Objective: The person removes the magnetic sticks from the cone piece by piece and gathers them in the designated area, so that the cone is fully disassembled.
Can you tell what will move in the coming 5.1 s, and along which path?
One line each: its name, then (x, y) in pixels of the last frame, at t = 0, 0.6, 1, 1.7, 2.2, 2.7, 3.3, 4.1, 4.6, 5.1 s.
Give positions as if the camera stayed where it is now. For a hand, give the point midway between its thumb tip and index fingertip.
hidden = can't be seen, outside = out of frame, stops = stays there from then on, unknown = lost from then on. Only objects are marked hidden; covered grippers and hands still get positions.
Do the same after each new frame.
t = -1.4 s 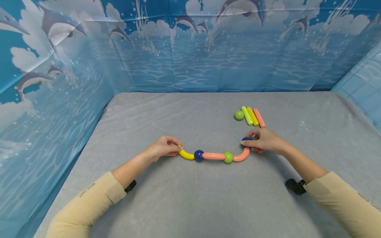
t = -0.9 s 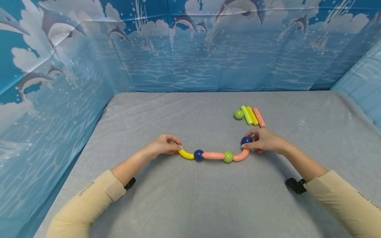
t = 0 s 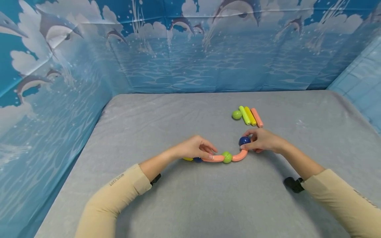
dark blue magnetic ball: (245, 142) (244, 142) (244, 142) (244, 143) (244, 142) (244, 142) (241, 127) (238, 123) stops
curved pink magnetic stick: (214, 159) (216, 165) (215, 166) stops
left hand: (221, 156) (221, 166) (221, 167) (228, 153) (242, 158) (242, 159) (242, 159) (241, 160) (241, 159) (238, 158)
right hand: (248, 143) (247, 143) (247, 143) (248, 142) (248, 144) (248, 144) (245, 129) (245, 124) (245, 122) (249, 123)

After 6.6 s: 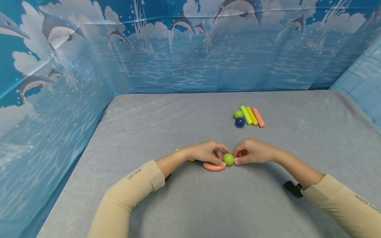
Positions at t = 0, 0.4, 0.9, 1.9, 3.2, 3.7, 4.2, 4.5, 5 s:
curved pink magnetic stick: (237, 160) (237, 155) (237, 139) (223, 118) stops
left hand: (234, 160) (234, 160) (234, 159) (233, 160) (217, 157) (216, 165) stops
right hand: (240, 162) (240, 157) (235, 132) (229, 112) (230, 122) (228, 155) (227, 161) stops

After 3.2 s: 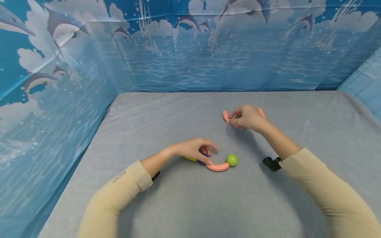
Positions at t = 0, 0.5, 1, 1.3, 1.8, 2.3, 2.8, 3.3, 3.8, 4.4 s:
green magnetic ball: (232, 160) (232, 162) (231, 159) (231, 158) (229, 158) (234, 150) (246, 138) (250, 133) stops
left hand: (221, 157) (219, 165) stops
right hand: (234, 122) (232, 156) (231, 162) (231, 162) (230, 161) (235, 152) (247, 139) (253, 133) stops

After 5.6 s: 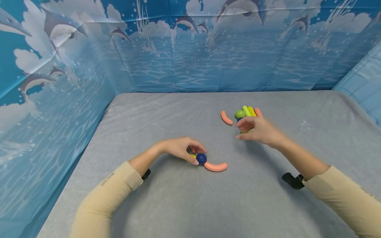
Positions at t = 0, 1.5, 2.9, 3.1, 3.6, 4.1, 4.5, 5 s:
curved pink magnetic stick: (216, 168) (210, 167) (210, 167) (210, 167) (211, 165) (211, 164) (216, 150) (217, 126)
left hand: (208, 158) (207, 167) stops
right hand: (242, 133) (214, 168) (216, 170) (216, 169) (217, 168) (217, 166) (220, 151) (222, 126)

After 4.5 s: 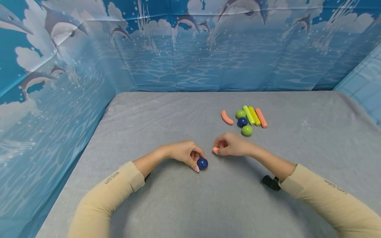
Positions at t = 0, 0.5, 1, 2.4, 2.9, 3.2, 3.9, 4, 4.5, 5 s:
curved pink magnetic stick: (217, 150) (218, 126) (219, 125) (221, 122) stops
dark blue magnetic ball: (202, 164) (202, 164) (203, 164) (200, 158) (199, 159) (201, 156) (211, 141) (212, 141) (215, 134) (216, 132)
curved yellow magnetic stick: hidden hidden hidden (188, 161) (188, 161) (189, 159) (199, 147) (199, 147) (200, 134) (201, 124)
left hand: (209, 167) (208, 167) (209, 166) (198, 163) (195, 165) (198, 164) (205, 144) (205, 140) (202, 127) (206, 119)
right hand: (221, 151) (223, 126) (222, 122) (204, 152) (202, 161) (204, 158) (214, 142) (214, 142) (218, 135) (218, 131)

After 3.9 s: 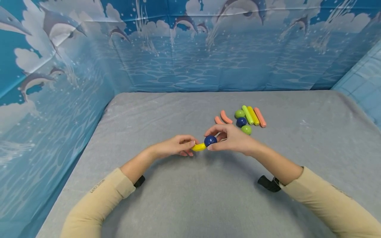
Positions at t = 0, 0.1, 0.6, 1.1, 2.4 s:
dark blue magnetic ball: (210, 141) (210, 141) (214, 134) (215, 132) (251, 140)
curved yellow magnetic stick: (198, 147) (198, 147) (199, 134) (199, 125) (210, 131)
left hand: (203, 144) (204, 141) (201, 127) (205, 119) (218, 126)
right hand: (212, 143) (213, 142) (216, 135) (217, 131) (252, 142)

